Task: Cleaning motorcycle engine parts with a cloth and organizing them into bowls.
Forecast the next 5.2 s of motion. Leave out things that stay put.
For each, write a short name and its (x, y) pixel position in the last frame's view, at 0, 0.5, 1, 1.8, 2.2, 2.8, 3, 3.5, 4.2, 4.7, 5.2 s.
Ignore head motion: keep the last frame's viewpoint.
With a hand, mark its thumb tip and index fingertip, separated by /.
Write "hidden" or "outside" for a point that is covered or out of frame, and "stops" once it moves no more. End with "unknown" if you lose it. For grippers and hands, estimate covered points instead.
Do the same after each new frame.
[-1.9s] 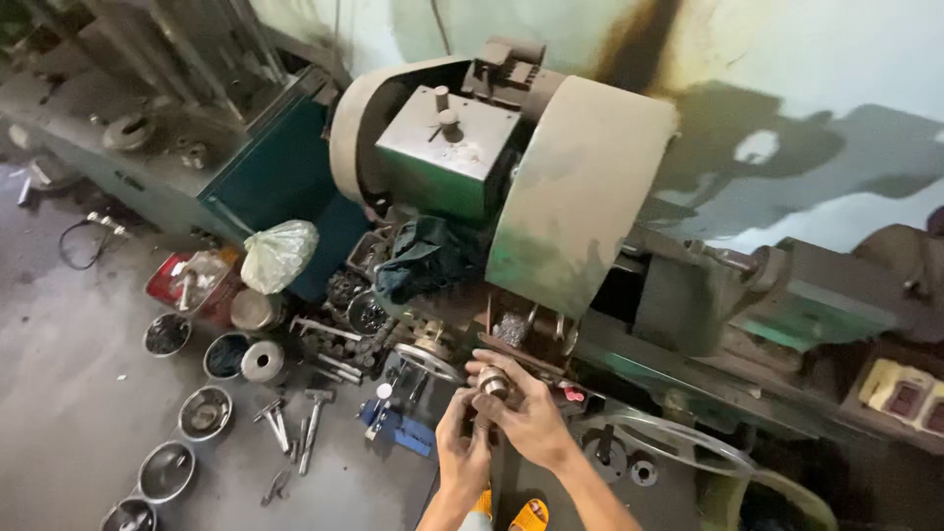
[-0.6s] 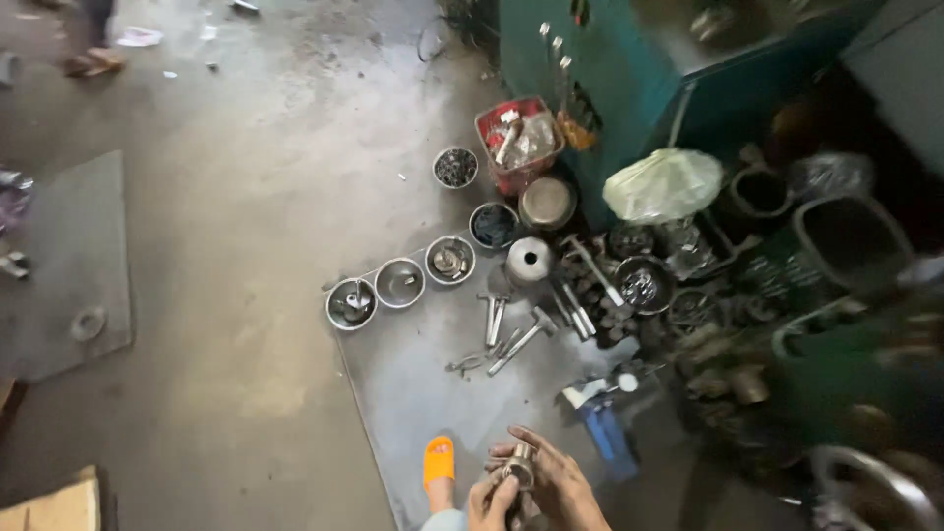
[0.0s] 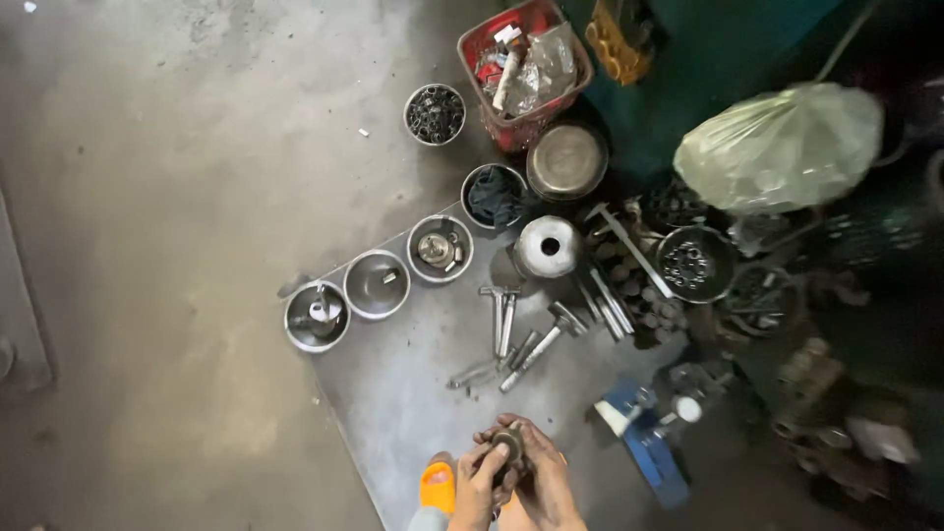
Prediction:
crankshaft half (disc with shaft): (323, 311) (323, 311) (323, 311) (323, 311) (323, 311) (323, 311) (323, 311) (330, 300) (366, 344) stops
crankshaft half (disc with shaft): (307, 324) (307, 324) (307, 324) (307, 324) (307, 324) (307, 324) (307, 324) (314, 323) (330, 372) (348, 360) (341, 359)
dark connecting rod: (501, 469) (427, 282) (427, 269) stops
shiny steel cylinder: (507, 442) (497, 324) (480, 290) (455, 236) stops
left hand: (502, 450)/(512, 463) (434, 284)/(431, 278) (447, 279)/(443, 277) (466, 306)/(479, 285) (528, 339)/(535, 334) (523, 349)/(526, 347) (481, 353)/(484, 347) (320, 321)/(298, 310) (335, 363)/(334, 358) (346, 371)/(342, 358) (299, 385)/(300, 374)
right hand: (528, 425)/(501, 421) (507, 318)/(502, 313) (467, 247)/(466, 235) (686, 296)/(687, 292) (677, 310)/(687, 314) (675, 310)/(683, 313) (611, 301)/(618, 297) (333, 298)/(336, 285) (359, 326)/(365, 326) (400, 321)/(397, 314) (521, 207)/(531, 205)

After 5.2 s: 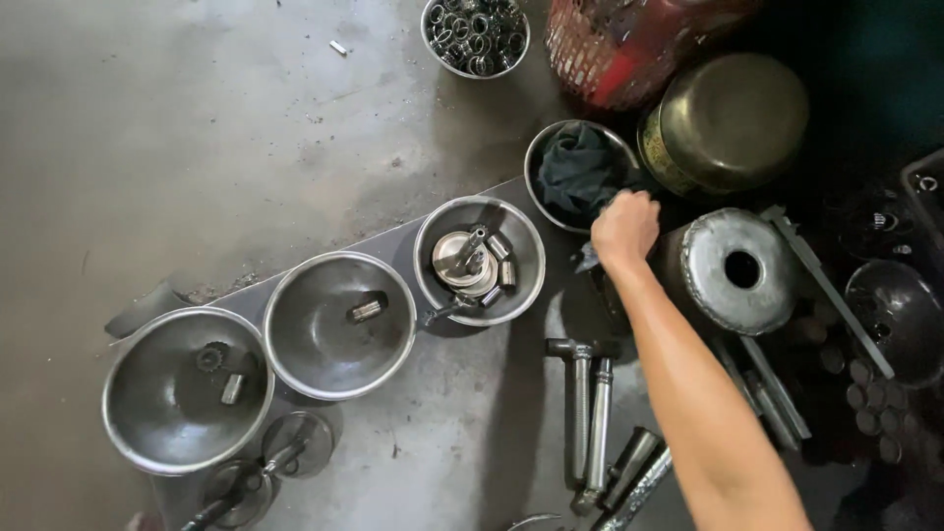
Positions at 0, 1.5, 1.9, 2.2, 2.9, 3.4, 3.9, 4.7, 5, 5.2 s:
dark cloth rag: (583, 174) (564, 526) (468, 503) (483, 478) (480, 469) outside (463, 519) (457, 516) (457, 515) (460, 522)
short steel crank pin: (232, 388) (232, 388) (232, 388) (230, 373) (283, 473) outside outside outside (420, 516) outside
left hand: (121, 530)/(129, 501) (469, 441)/(487, 426) (149, 381)/(158, 372) (235, 384)/(222, 378) (279, 501)/(257, 467) outside outside/(392, 515) outside/(412, 524) (421, 523)/(420, 507) outside/(421, 523)
right hand: (604, 206)/(621, 203) (885, 288)/(850, 269) (506, 448)/(508, 395) (515, 450)/(522, 434) (518, 442)/(505, 432) (449, 511)/(438, 491) (468, 486)/(456, 485) (464, 502)/(450, 476) (463, 505)/(450, 477) (456, 502)/(449, 488)

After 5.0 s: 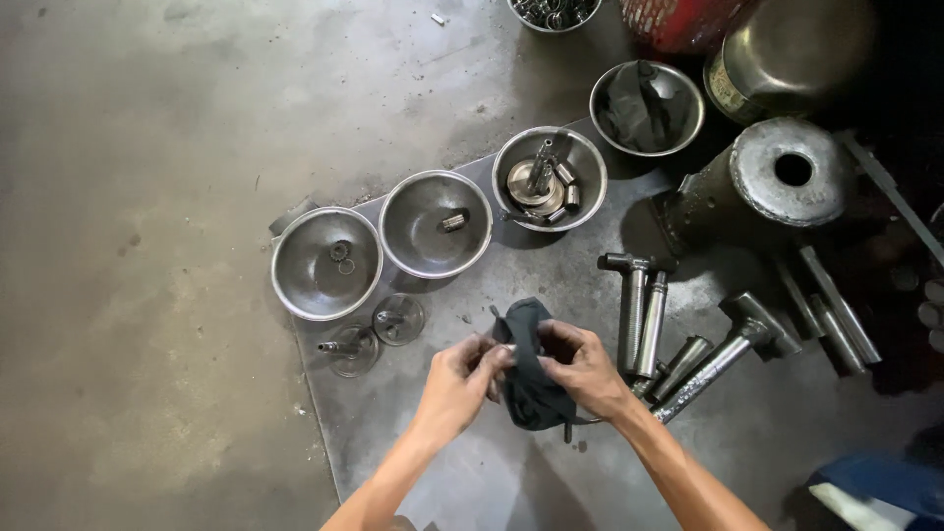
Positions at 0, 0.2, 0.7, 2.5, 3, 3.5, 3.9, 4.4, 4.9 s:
dark cloth rag: (533, 367) (534, 369) (545, 372) hidden (566, 350) stops
short steel crank pin: (504, 353) (509, 356) (491, 377) hidden (726, 470) (676, 484) (689, 505) (698, 517) (630, 453)
micrometer: hidden hidden hidden outside outside (745, 465) (732, 461) (727, 454) (664, 408)
left hand: (505, 357)/(504, 349) (508, 368)/(507, 346) (476, 382)/(488, 361) unknown
right hand: (538, 361)/(528, 341) (533, 353)/(527, 346) (549, 348)/(544, 350) outside outside (826, 478)/(732, 407) (788, 454)/(727, 408) (827, 454)/(736, 410) (696, 370)/(643, 366)

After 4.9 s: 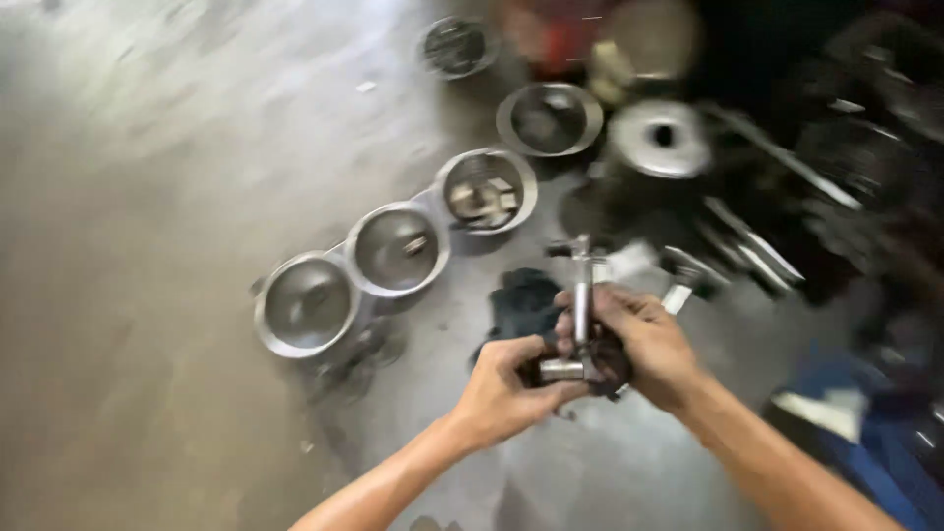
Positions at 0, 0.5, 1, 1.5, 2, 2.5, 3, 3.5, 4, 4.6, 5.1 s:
dark cloth rag: (521, 313) (521, 313) (521, 313) (521, 313) (521, 313) (521, 313) (521, 313) (538, 323) (557, 325) (469, 327) (481, 346)
short steel crank pin: (561, 369) (325, 320) (311, 321) stops
micrometer: (584, 332) (390, 297) (553, 236) outside outside outside hidden hidden hidden hidden hidden
small dark bearing ring: (317, 295) (317, 295) hidden hidden hidden hidden hidden (305, 298) (340, 310) (405, 331) (437, 342)
left hand: (572, 389)/(548, 371) (320, 322)/(327, 307) (490, 308)/(481, 270) outside outside (904, 425)/(895, 404) (475, 253)/(465, 241) (313, 300)/(309, 294) (332, 298)/(322, 290) (413, 351)/(396, 319) (461, 362)/(429, 317)
right hand: (597, 293)/(563, 305) (381, 299)/(382, 299) (565, 231)/(553, 225) outside outside outside unknown

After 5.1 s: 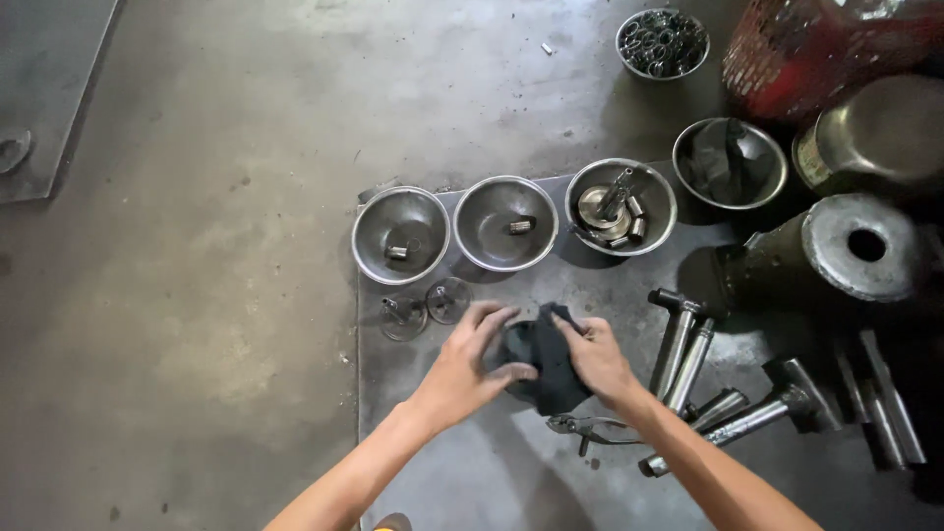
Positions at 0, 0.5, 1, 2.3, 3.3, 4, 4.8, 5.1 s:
dark cloth rag: (546, 361) (535, 361) (525, 355) (520, 381) (495, 375) (526, 367) (471, 388) (462, 384)
crankshaft half (disc with shaft): (448, 301) (448, 301) (448, 301) (449, 307) (454, 343) (454, 353) (476, 360) (467, 351)
small dark bearing ring: (515, 342) (494, 342) (408, 250) stops
left hand: (529, 374)/(520, 316) (495, 347)/(502, 323) (415, 252)/(411, 240) (461, 390)/(481, 385) (420, 333)/(440, 328) (428, 347)/(452, 341) (452, 357)/(464, 359) (438, 354)/(450, 357)
right hand: (552, 325)/(544, 347) (536, 337)/(532, 336) (559, 314)/(532, 317) (459, 327)/(468, 292) (570, 342)/(574, 344) (607, 332)/(593, 321) (498, 363)/(506, 336) (503, 370)/(501, 368)

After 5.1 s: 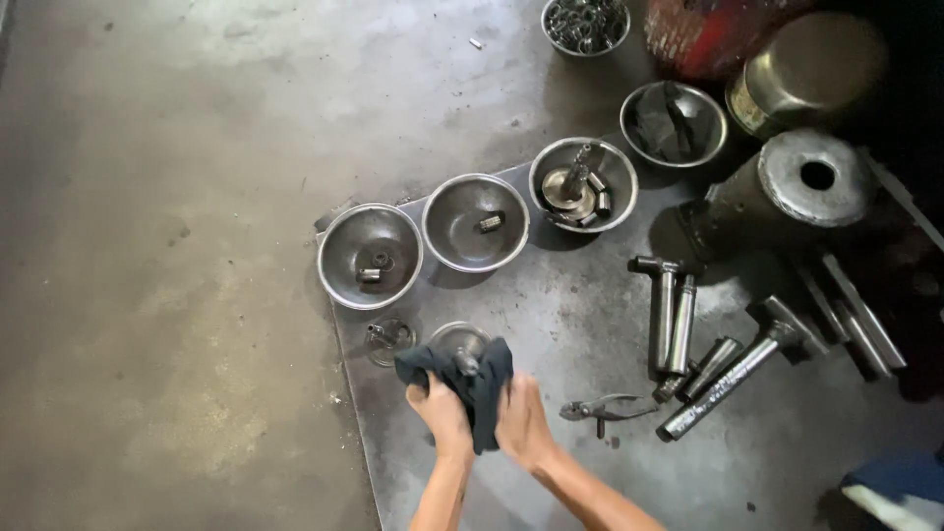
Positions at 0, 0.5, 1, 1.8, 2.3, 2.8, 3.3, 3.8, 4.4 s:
dark cloth rag: (465, 389) (483, 402) (508, 417) (517, 414) (480, 387) (528, 358) (528, 343) (502, 414) (494, 376)
crankshaft half (disc with shaft): (462, 354) (472, 356) (504, 382) (512, 389) (394, 365) (445, 364) (466, 361) (512, 372) (511, 356)
left hand: (433, 364)/(446, 365) (456, 369)/(472, 374) (461, 376)/(478, 373) (474, 382)/(479, 381) (377, 383)/(397, 365) (428, 378)/(426, 372) (465, 380)/(455, 354) (490, 383)/(505, 380) (512, 385)/(497, 379)
right hand: (503, 365)/(500, 363) (497, 357)/(493, 339) (517, 348)/(511, 346) (502, 352)/(490, 342) (588, 345)/(584, 331) (650, 310)/(628, 300) (623, 336)/(602, 315) (515, 393)/(508, 384) (522, 389)/(521, 356)

